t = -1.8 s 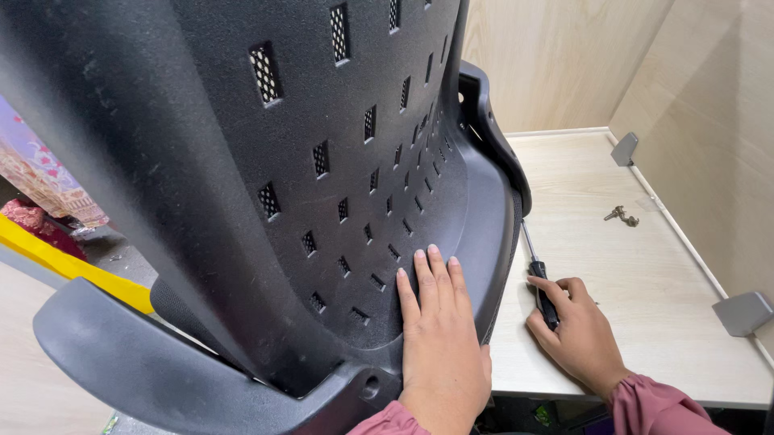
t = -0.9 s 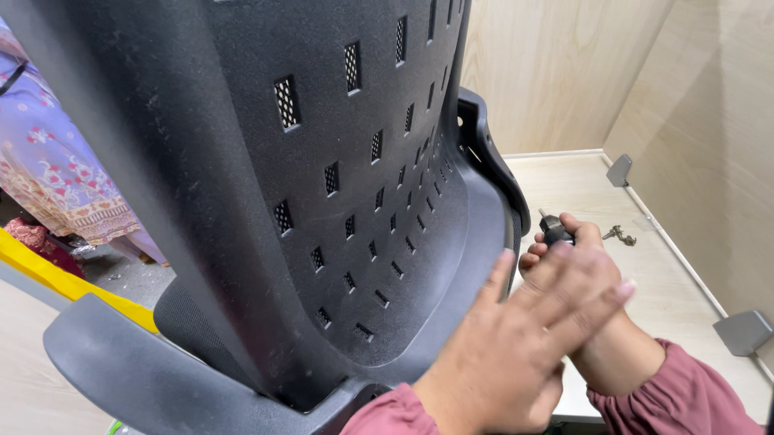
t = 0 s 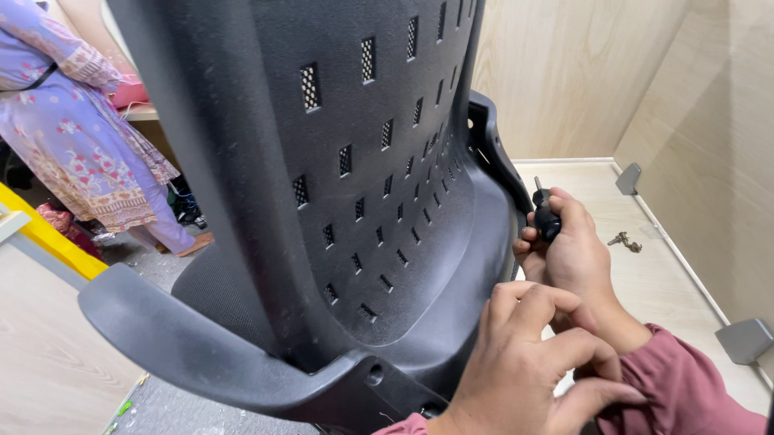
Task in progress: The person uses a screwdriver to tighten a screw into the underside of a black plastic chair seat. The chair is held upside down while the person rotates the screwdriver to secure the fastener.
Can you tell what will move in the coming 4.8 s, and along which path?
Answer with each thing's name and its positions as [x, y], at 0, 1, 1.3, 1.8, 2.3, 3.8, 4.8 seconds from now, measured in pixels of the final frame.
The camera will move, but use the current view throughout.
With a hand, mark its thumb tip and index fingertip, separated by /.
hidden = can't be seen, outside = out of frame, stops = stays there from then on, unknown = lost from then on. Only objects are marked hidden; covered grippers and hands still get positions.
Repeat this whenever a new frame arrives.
black-handled screwdriver: [545, 214] [523, 254] [523, 282] [506, 327] [499, 338] [532, 400] outside
black plastic office chair: [324, 217] [324, 217] [324, 217] [312, 213] [320, 210] [342, 234] [326, 244]
left hand: [637, 395]/[599, 377] [407, 280]/[406, 277] [284, 289]/[254, 321] [302, 289]/[281, 283] [291, 279]/[274, 295] [282, 299]/[238, 326] [419, 426]/[382, 416]
right hand: [558, 203]/[553, 191] [532, 288]/[525, 248] [538, 309]/[521, 277] [525, 353]/[498, 316] [524, 367]/[488, 327] outside/[520, 395] outside

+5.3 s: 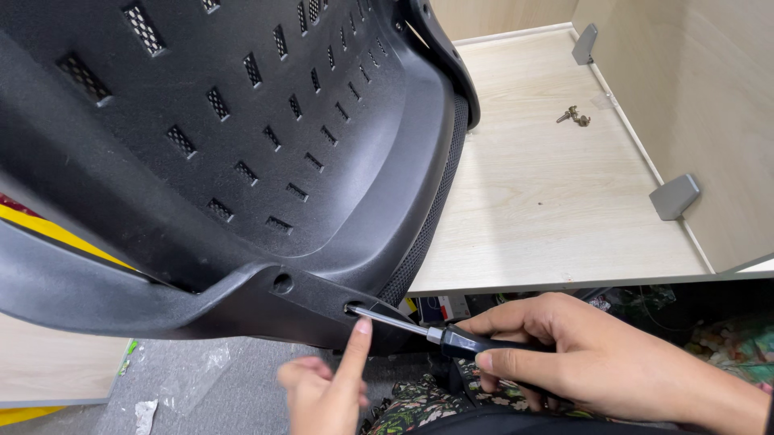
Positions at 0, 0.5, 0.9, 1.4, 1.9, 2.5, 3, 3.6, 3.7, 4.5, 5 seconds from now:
black-handled screwdriver: [460, 342] [460, 335] [469, 333] [464, 345] [467, 334] [464, 344] [457, 319] [474, 318] [470, 314] [456, 197] [413, 203]
left hand: [364, 333]/[334, 362] [398, 293]/[419, 314] [392, 293]/[414, 306] [402, 308]/[415, 330] [391, 308]/[416, 348] [285, 299]/[298, 289] [288, 298]/[296, 287] [298, 298]/[299, 282] [297, 301]/[297, 283] [298, 294]/[286, 279] [292, 302]/[279, 291]
right hand: [478, 360]/[452, 346] [491, 372]/[469, 318] [530, 307]/[495, 332] [516, 400]/[489, 346] [506, 333]/[477, 335] [484, 351]/[447, 311] [493, 371]/[435, 326] [504, 297]/[466, 309] [503, 299]/[477, 301] [463, 226]/[464, 218] [425, 243]/[424, 225]

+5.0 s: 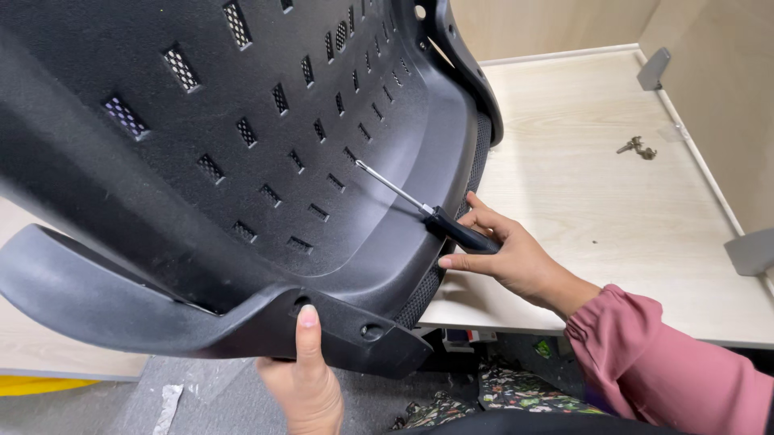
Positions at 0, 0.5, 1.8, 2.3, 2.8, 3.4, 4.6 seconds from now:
black-handled screwdriver: [437, 220] [447, 226] [478, 243] [461, 240] [462, 275] [467, 282] [485, 366]
left hand: [308, 312]/[297, 298] [313, 317]/[293, 296] [305, 304]/[299, 295] [311, 304]/[311, 298] [305, 308]/[294, 288] [302, 310]/[287, 283] [298, 310]/[293, 285]
right hand: [445, 262]/[446, 243] [456, 259]/[453, 244] [484, 261]/[474, 269] [476, 259]/[454, 264] [484, 286]/[472, 296] [492, 305]/[472, 297] [511, 384]/[474, 348]

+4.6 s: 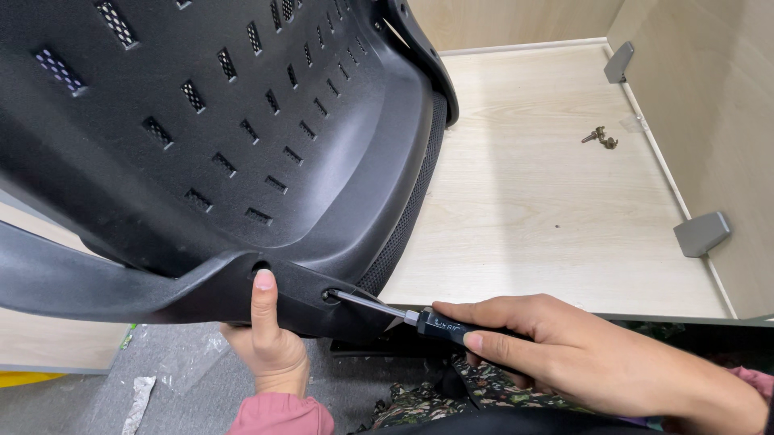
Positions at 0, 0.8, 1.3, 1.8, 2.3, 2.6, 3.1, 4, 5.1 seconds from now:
black-handled screwdriver: [440, 326] [437, 324] [438, 320] [440, 320] [442, 313] [437, 312] [429, 313] [440, 293] [444, 301]
left hand: [264, 277]/[262, 257] [267, 276]/[266, 263] [271, 277]/[274, 274] [288, 291]/[299, 302] [292, 290]/[303, 308] [285, 292]/[287, 303] [361, 279]/[400, 313] [378, 272]/[391, 287] [366, 277]/[396, 285]
right hand: [461, 338]/[433, 313] [463, 338]/[433, 310] [470, 326]/[441, 310] [464, 334]/[448, 309] [473, 326]/[450, 303] [465, 325]/[435, 300] [460, 338]/[423, 298] [479, 270]/[451, 283] [486, 297]/[462, 288]

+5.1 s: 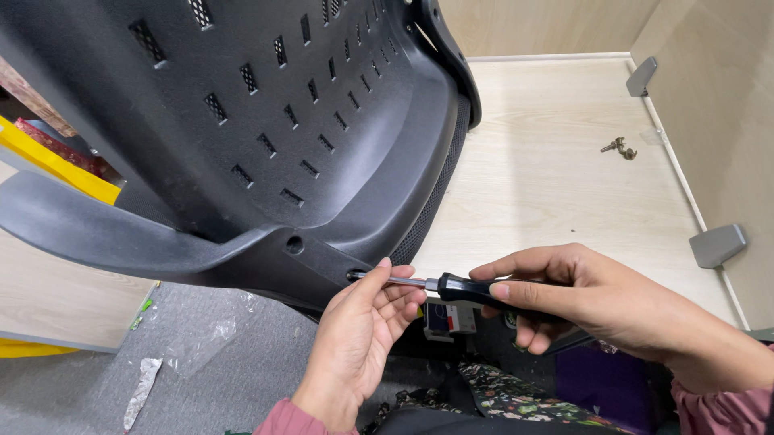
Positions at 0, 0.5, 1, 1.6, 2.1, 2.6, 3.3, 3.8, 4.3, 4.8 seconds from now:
black-handled screwdriver: [457, 288] [455, 294] [455, 305] [459, 301] [456, 312] [452, 308] [457, 311] [455, 311] [451, 328] [448, 314]
left hand: [381, 260]/[410, 270] [377, 261]/[404, 271] [376, 265]/[402, 275] [378, 265]/[409, 280] [377, 271]/[417, 285] [405, 272]/[421, 287] [434, 299]/[441, 306] [386, 274]/[413, 294] [382, 279]/[410, 289] [406, 278]/[411, 289]
right hand: [499, 284]/[475, 277] [501, 277]/[468, 293] [513, 294]/[469, 307] [496, 294]/[462, 292] [484, 329]/[461, 299] [470, 351]/[444, 295] [510, 296]/[471, 306] [488, 325]/[472, 306] [486, 325]/[451, 321] [468, 339]/[450, 304]

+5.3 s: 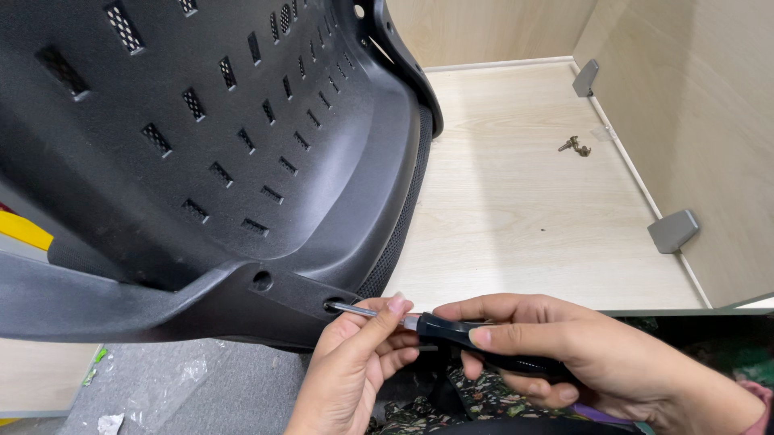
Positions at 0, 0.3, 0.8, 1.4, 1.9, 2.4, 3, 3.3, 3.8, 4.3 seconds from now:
black-handled screwdriver: [443, 332] [440, 333] [444, 337] [442, 335] [441, 336] [436, 338] [440, 344] [438, 356] stops
left hand: [393, 299]/[407, 313] [409, 308]/[418, 318] [411, 311]/[416, 321] [401, 301]/[400, 320] [401, 300]/[404, 317] [408, 303]/[420, 334] [406, 311]/[421, 336] [317, 342]/[307, 383] [305, 307]/[295, 294] [285, 292]/[275, 279]
right hand: [479, 331]/[448, 317] [459, 368]/[429, 322] [490, 310]/[445, 328] [486, 300]/[446, 321] [485, 304]/[445, 325] [460, 357]/[435, 321] [490, 327]/[449, 343] [470, 375]/[436, 352] [461, 331]/[437, 350] [464, 349]/[433, 347]

